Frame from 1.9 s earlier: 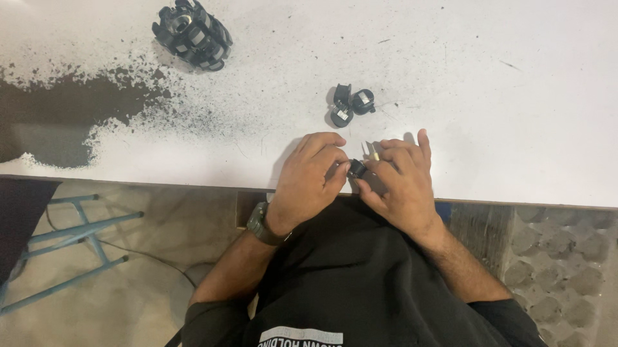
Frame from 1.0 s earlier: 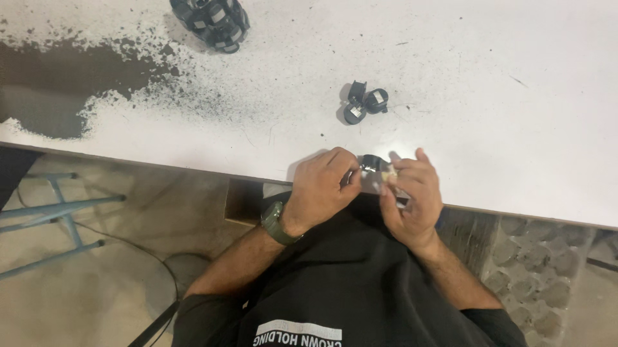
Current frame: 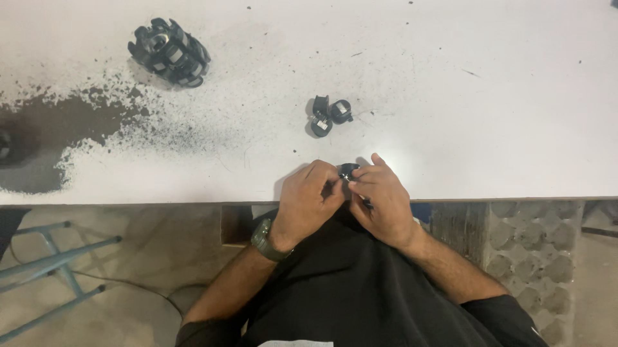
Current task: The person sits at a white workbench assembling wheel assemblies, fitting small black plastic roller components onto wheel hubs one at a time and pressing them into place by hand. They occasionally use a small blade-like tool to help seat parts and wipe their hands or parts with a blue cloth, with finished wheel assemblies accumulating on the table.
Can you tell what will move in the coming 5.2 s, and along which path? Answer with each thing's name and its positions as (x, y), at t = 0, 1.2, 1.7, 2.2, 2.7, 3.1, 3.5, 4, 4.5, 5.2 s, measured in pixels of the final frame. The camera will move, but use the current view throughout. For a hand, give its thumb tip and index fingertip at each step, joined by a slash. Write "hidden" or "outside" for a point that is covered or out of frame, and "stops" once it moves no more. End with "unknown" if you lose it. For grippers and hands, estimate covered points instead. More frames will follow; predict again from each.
small blade tool with taped handle: (361, 196) (397, 131) (362, 147) (346, 152) (358, 167) (355, 190) (353, 191) (356, 195) (356, 194) (359, 160)
small black plastic roller component: (349, 173) outside hidden hidden hidden hidden hidden hidden hidden hidden
small black plastic roller component: (322, 126) (318, 129) (330, 169) (334, 169) (335, 169) (336, 168) (336, 169) (336, 169) (337, 168) (335, 164)
left hand: (340, 181)/(333, 178) (325, 138)/(316, 114) (337, 182)/(323, 163) (334, 183)/(332, 173) (328, 183)/(323, 176) (329, 184)/(326, 178) (335, 187)/(333, 182) (327, 180)/(324, 176) (329, 180)/(327, 175) (285, 164)/(280, 157)
right hand: (354, 188)/(355, 182) (408, 148)/(401, 141) (360, 182)/(356, 159) (340, 185)/(342, 160) (351, 183)/(351, 173) (347, 190)/(349, 181) (345, 191)/(348, 184) (349, 190)/(351, 185) (347, 187)/(349, 186) (362, 176)/(354, 172)

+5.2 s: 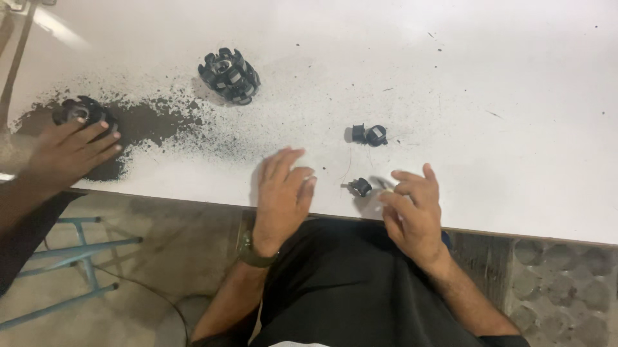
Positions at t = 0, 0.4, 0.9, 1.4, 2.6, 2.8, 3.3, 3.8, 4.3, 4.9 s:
small blade tool with taped handle: (383, 186) (372, 171) (372, 176) (371, 179) (376, 216) (376, 216) (507, 155) (448, 160) (382, 176) (385, 209)
small black plastic roller component: (360, 187) (360, 185) (363, 189) (361, 194) (364, 193) (364, 193) (584, 80) hidden hidden hidden
small black plastic roller component: (358, 134) (358, 134) (358, 134) (358, 134) (358, 134) (358, 134) (358, 134) (351, 157) (372, 192) (368, 191)
left hand: (315, 182)/(311, 175) (349, 194)/(344, 181) (349, 199)/(349, 195) (346, 194)/(345, 189) (352, 199)/(348, 197) (353, 201)/(349, 198) (355, 167)/(338, 151) (354, 164)/(349, 152) (361, 201)/(366, 188) (360, 201)/(358, 194)
right hand: (385, 201)/(378, 195) (362, 199)/(369, 178) (363, 203)/(371, 182) (363, 208)/(368, 186) (368, 210)/(369, 203) (368, 212)/(368, 204) (509, 165)/(513, 160) (451, 172)/(447, 166) (372, 205)/(377, 183) (379, 210)/(385, 201)

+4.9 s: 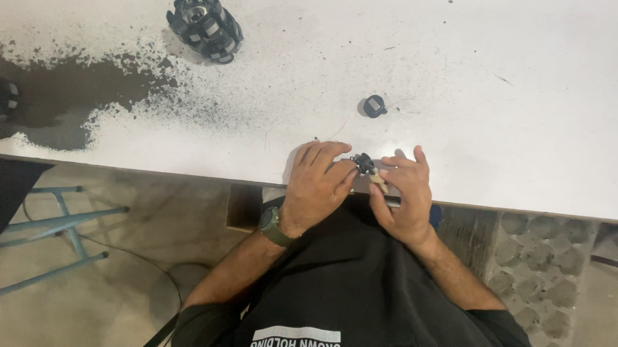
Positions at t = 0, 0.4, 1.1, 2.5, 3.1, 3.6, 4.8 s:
small blade tool with taped handle: (380, 182) (379, 189) (378, 191) (372, 190) (377, 163) (381, 141) (369, 153)
left hand: (354, 173)/(352, 165) (355, 174)/(354, 166) (355, 174)/(352, 168) (346, 172)/(349, 166) (338, 171)/(342, 165) (345, 168)/(338, 151) (350, 171)/(347, 167)
right hand: (374, 182)/(381, 173) (369, 183)/(374, 175) (369, 184)/(373, 178) (366, 183)/(362, 177) (362, 183)/(358, 174) (367, 181)/(375, 153) (358, 186)/(363, 165)

